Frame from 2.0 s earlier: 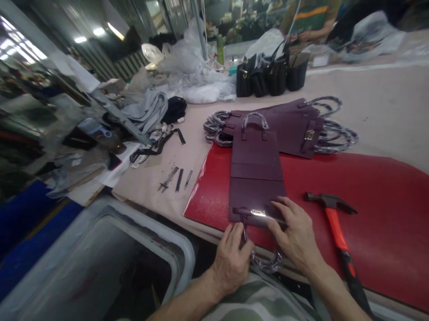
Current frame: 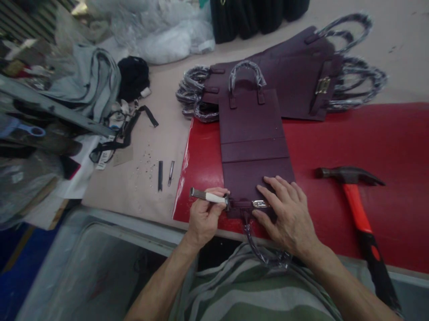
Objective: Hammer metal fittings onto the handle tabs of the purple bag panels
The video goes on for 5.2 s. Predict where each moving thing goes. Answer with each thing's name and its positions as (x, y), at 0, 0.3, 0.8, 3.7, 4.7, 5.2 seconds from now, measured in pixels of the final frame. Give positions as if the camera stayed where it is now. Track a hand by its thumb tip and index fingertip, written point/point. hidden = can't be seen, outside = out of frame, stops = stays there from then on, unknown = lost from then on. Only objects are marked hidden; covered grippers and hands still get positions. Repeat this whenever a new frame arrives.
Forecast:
claw hammer with red and black handle: (360, 217) (360, 217) (360, 217) (320, 251) (362, 203) (362, 203)
T-shaped metal punch: (210, 197) (212, 197) (214, 199) (236, 203) (207, 198) (251, 192)
left hand: (223, 202)/(225, 197) (226, 201)/(227, 197) (228, 204)/(229, 201) (237, 207)/(242, 206) (225, 202)/(225, 196) (273, 202)/(272, 196)
right hand: (257, 207)/(258, 188) (257, 207)/(258, 189) (257, 207)/(258, 188) (329, 285)/(351, 280) (298, 211)/(300, 206) (297, 219)/(295, 203)

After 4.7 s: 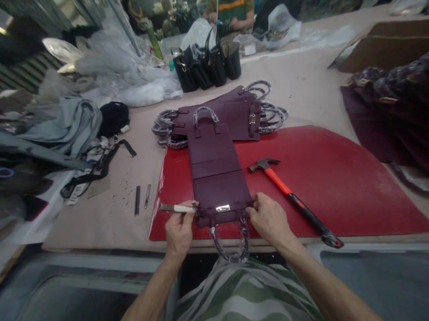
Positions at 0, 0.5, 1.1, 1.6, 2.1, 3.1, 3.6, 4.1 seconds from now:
claw hammer with red and black handle: (288, 193) (288, 193) (288, 193) (288, 193) (288, 193) (285, 198) (370, 217) (327, 238)
T-shaped metal punch: (178, 209) (211, 185) (211, 184) (219, 193) (223, 197) (249, 213) (244, 213) (242, 214)
left hand: (192, 209)/(194, 205) (223, 199)/(224, 196) (225, 203)/(227, 198) (230, 205)/(232, 202) (229, 203)/(232, 198) (241, 208)/(245, 204) (242, 209)/(246, 206) (242, 208)/(245, 208)
right hand: (251, 207)/(252, 203) (242, 209)/(244, 199) (239, 212)/(236, 206) (241, 214)/(236, 202) (246, 216)/(242, 189) (286, 209)/(288, 205) (345, 223)/(342, 229) (329, 246)/(340, 250)

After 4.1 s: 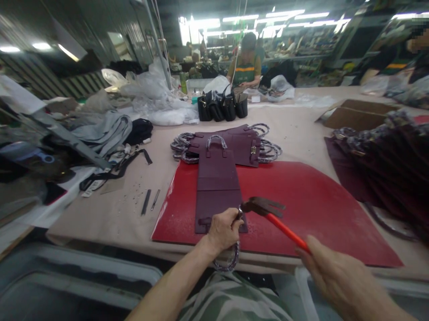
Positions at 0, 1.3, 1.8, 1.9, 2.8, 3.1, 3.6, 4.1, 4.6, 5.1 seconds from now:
claw hammer with red and black handle: (302, 244) (259, 201) stops
T-shaped metal punch: (239, 214) (134, 201) (135, 205) stops
flat dark metal punch: (145, 202) (145, 202) (145, 202) (145, 202) (145, 202) (145, 202) (149, 193) (174, 196) (200, 213) (204, 214)
left hand: (238, 221)/(240, 220) (138, 206)/(131, 212) (211, 223)/(210, 223) (208, 223)/(209, 224) (178, 211)/(184, 210) (150, 194)/(148, 195) (149, 201)/(146, 202) (177, 196)/(172, 196) (203, 216)/(202, 211) (207, 217)/(210, 214)
right hand: (301, 248)/(311, 256) (238, 224)/(233, 217) (240, 223)/(230, 218) (239, 224)/(228, 219) (230, 231)/(230, 222) (231, 229)/(229, 222) (229, 226)/(229, 222) stops

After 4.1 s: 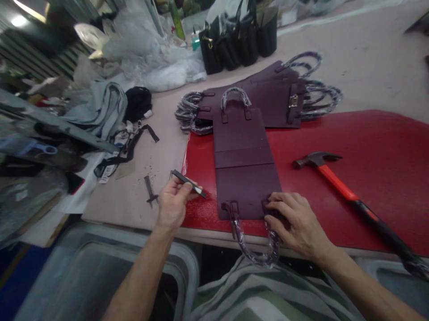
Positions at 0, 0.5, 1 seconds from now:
flat dark metal punch: (189, 183) (227, 199) (233, 200)
left hand: (193, 182)/(188, 181) (230, 203)/(228, 196) (236, 204)/(239, 200)

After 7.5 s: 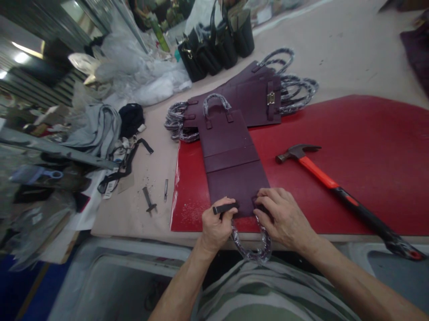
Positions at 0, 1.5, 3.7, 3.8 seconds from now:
claw hammer with red and black handle: (330, 184) hidden (308, 223) (323, 214)
flat dark metal punch: (225, 208) (231, 201) (235, 201) (235, 199)

